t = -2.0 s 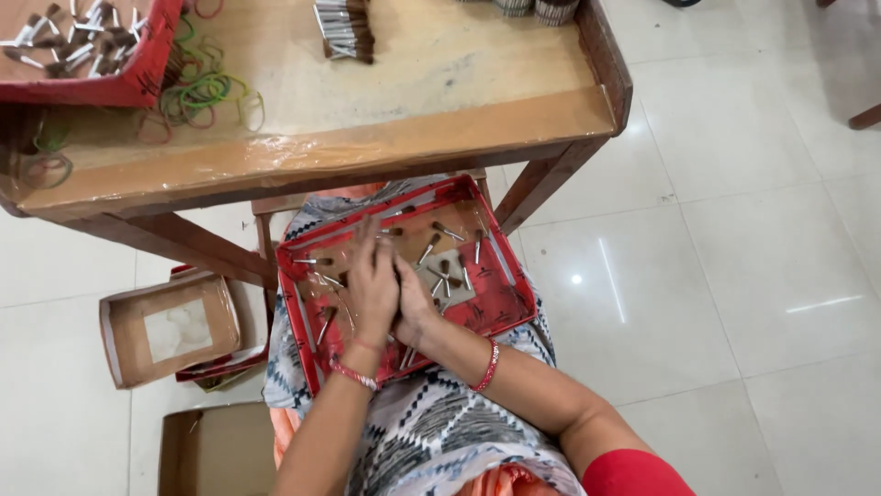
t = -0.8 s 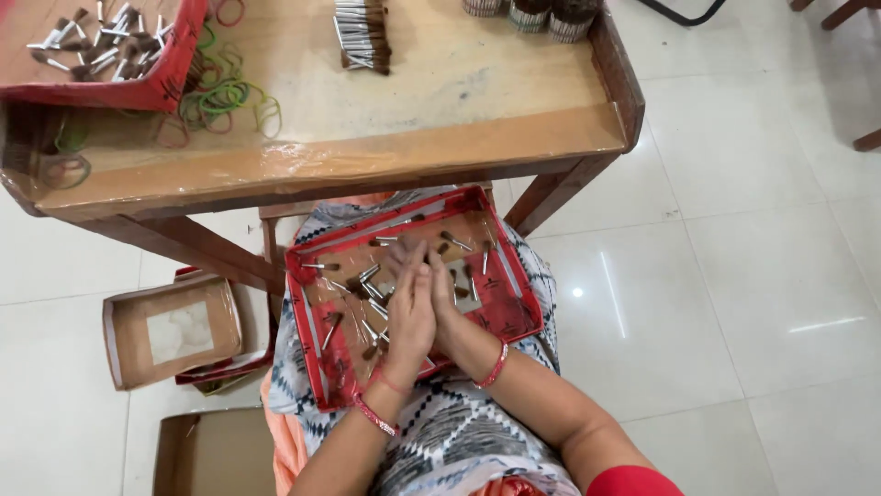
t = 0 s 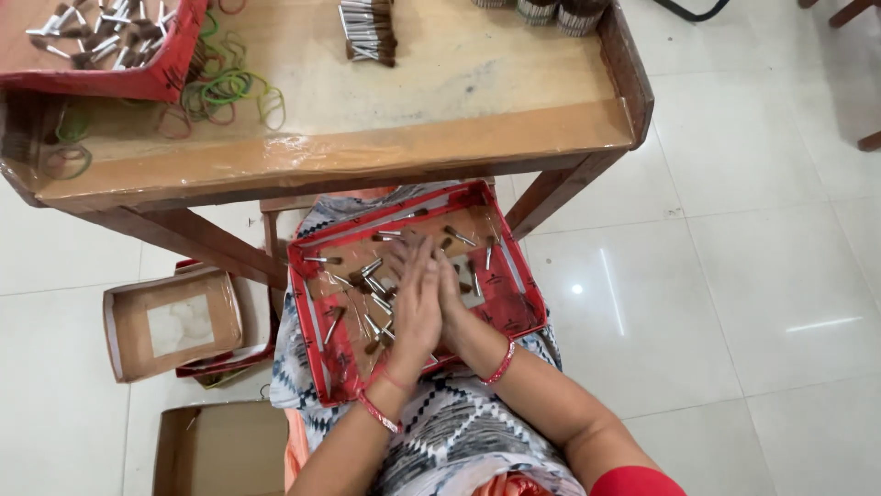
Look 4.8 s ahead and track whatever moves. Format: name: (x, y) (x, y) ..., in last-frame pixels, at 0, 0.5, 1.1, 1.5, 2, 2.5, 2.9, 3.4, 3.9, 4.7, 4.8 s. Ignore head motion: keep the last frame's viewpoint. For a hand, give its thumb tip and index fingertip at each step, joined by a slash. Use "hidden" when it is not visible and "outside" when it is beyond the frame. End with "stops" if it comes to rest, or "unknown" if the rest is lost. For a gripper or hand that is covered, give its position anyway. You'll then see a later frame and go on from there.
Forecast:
bunch of brush heads with metal ferrules: hidden hidden hidden (406, 272) (411, 277) (415, 283) (419, 287) hidden hidden hidden (424, 280)
left hand: (400, 233)/(392, 210) (398, 234)/(393, 210) (407, 240)/(402, 216) (407, 233)/(399, 209) (415, 250)/(413, 226) (416, 242)/(413, 218) (417, 250)/(413, 222) (417, 245)/(412, 222) (410, 236)/(404, 212) stops

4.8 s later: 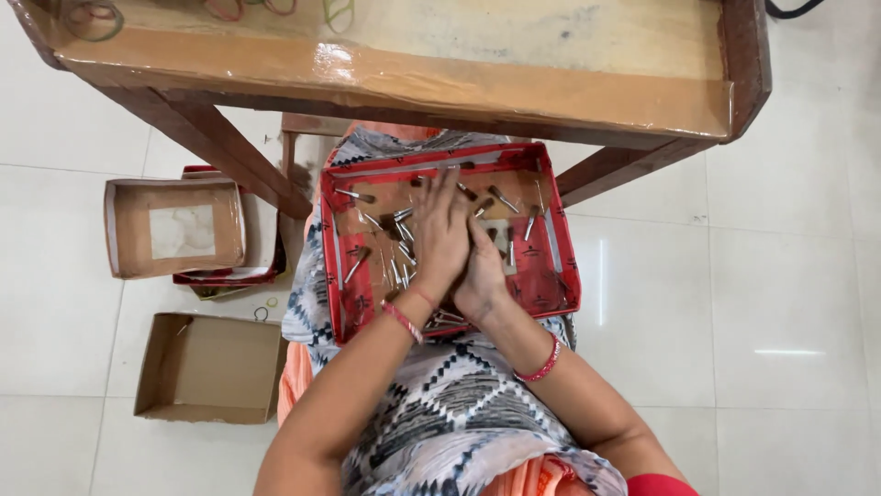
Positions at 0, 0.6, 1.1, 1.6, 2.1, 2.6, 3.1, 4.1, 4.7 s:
left hand: (471, 203)/(467, 176) (470, 203)/(467, 178) (476, 214)/(476, 189) (487, 213)/(487, 187) (485, 219)/(489, 194) (486, 224)/(493, 198) (485, 220)/(485, 195) (413, 262)/(394, 241) (446, 280)/(439, 277)
right hand: (482, 220)/(449, 211) (475, 217)/(443, 203) (496, 209)/(453, 203) (507, 203)/(455, 191) (504, 206)/(462, 192) (512, 209)/(470, 197) (507, 208)/(460, 202) (516, 212)/(493, 200) (448, 302)/(450, 265)

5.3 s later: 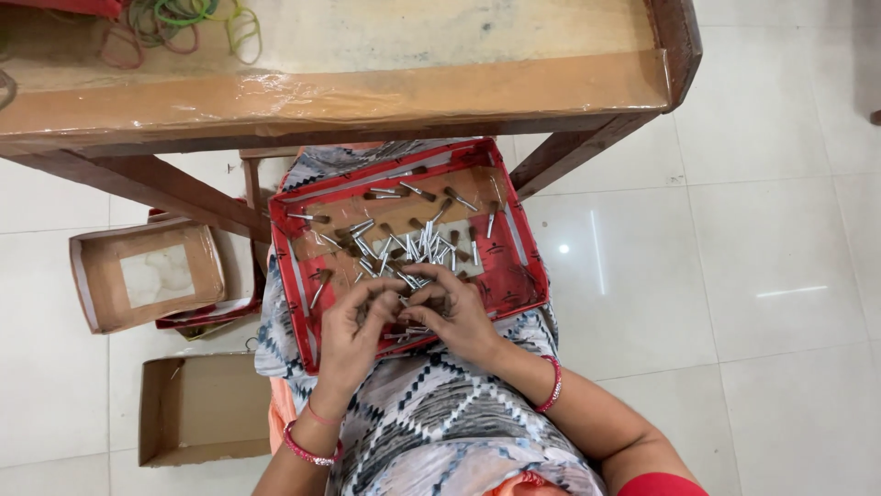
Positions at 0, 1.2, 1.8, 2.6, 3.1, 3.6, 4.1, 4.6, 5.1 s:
small bunch of brush heads: (395, 299) (398, 281) (395, 289) (331, 284) (292, 215) outside (284, 40) (265, 93) (260, 173)
left hand: (385, 291)/(396, 292) (397, 294)/(391, 290) (392, 300)/(387, 303) (339, 286)/(338, 275) (313, 202)/(312, 189) outside (350, 28)/outside (299, 76)/(297, 58) (289, 157)/(291, 144)
right hand: (409, 310)/(407, 270) (461, 292)/(444, 279) (456, 285)/(444, 270) outside outside outside (377, 25)/outside (373, 34)/outside (369, 51)/(366, 2)

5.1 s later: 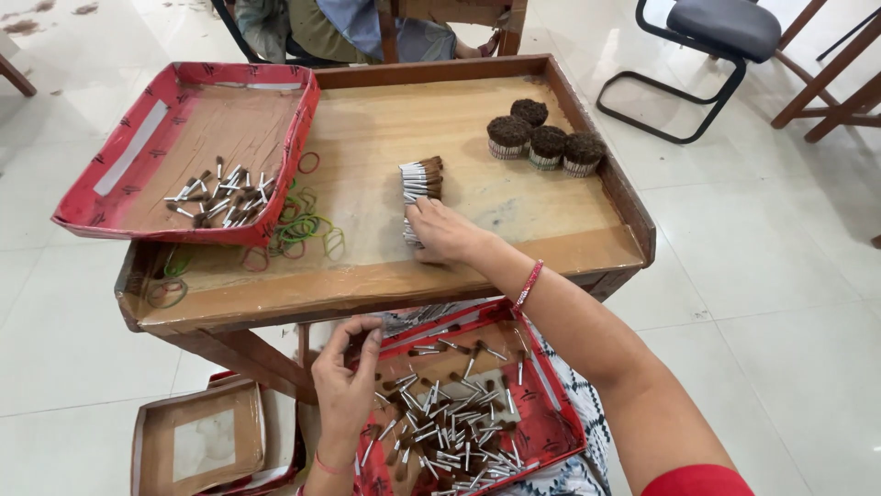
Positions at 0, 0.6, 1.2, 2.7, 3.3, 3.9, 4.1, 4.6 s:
thick bundle of brush heads with metal ferrules: hidden (448, 205) (450, 363) hidden hidden hidden hidden hidden
left hand: (376, 333)/(376, 323) (384, 330)/(377, 312) (467, 392)/(460, 325) (453, 351)/(451, 328) (448, 360)/(443, 336) (443, 347)/(437, 325) (452, 354)/(447, 330) (457, 354)/(450, 330)
right hand: (420, 247)/(417, 218) (430, 213)/(431, 201) (431, 366)/(421, 356) (452, 359)/(426, 345) (453, 362)/(425, 362) (456, 361)/(430, 359) (461, 356)/(435, 356) (465, 357)/(441, 355)

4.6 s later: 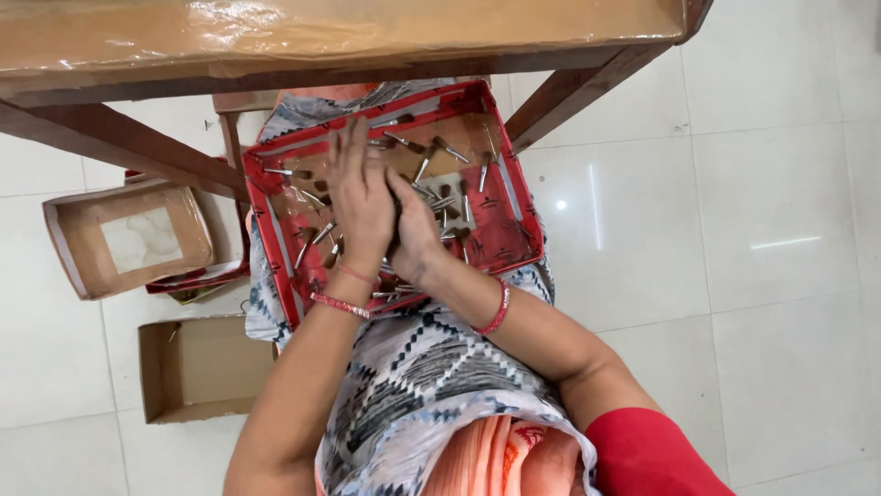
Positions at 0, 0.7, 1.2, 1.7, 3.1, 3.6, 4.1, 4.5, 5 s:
thick bundle of brush heads with metal ferrules: hidden hidden hidden hidden (399, 187) (389, 185) (389, 188) (374, 201) (368, 203)
left hand: (393, 162)/(388, 130) (383, 139)/(371, 104) (400, 162)/(393, 127) (400, 162)/(395, 129) (383, 149)/(387, 124) (376, 226)/(364, 214) (372, 220)/(365, 213) (324, 187)/(317, 156) (307, 177)/(331, 143)
right hand: (408, 168)/(379, 161) (410, 160)/(382, 143) (405, 160)/(376, 148) (409, 160)/(377, 144) (418, 158)/(376, 143) (410, 154)/(376, 142) (420, 152)/(369, 149) (401, 163)/(363, 165) (385, 168)/(351, 169)

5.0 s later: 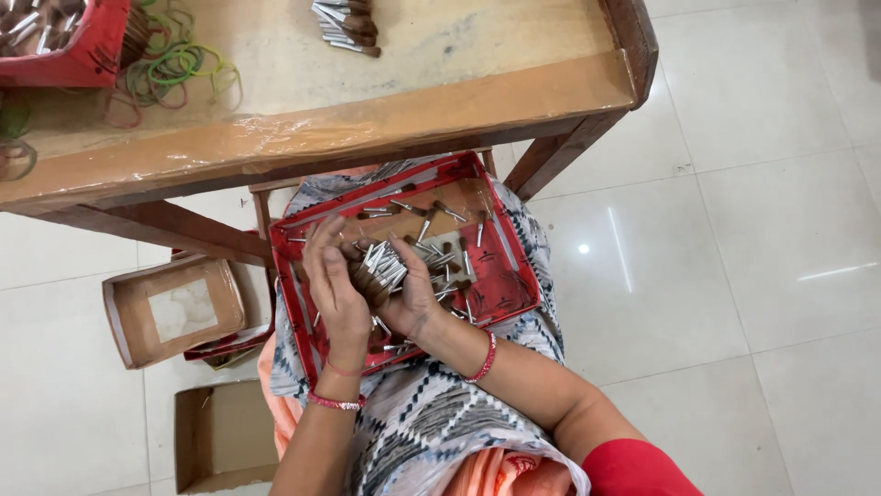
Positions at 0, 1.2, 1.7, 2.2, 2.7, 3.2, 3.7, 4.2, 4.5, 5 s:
left hand: (321, 255)/(342, 223) (347, 266)/(345, 244) (377, 294)/(362, 285) (369, 287)/(358, 282) (353, 248)/(352, 220) (403, 235)/(402, 205) (405, 232)/(400, 199) (385, 219)/(378, 192) (402, 230)/(396, 199) (377, 222)/(372, 193)
right hand: (393, 237)/(364, 241) (402, 232)/(374, 236) (423, 221)/(383, 226) (404, 231)/(376, 235) (400, 246)/(367, 246) (412, 223)/(377, 215) (414, 222)/(386, 217) (414, 229)/(389, 221) (409, 225)/(383, 213) (403, 227)/(380, 220)

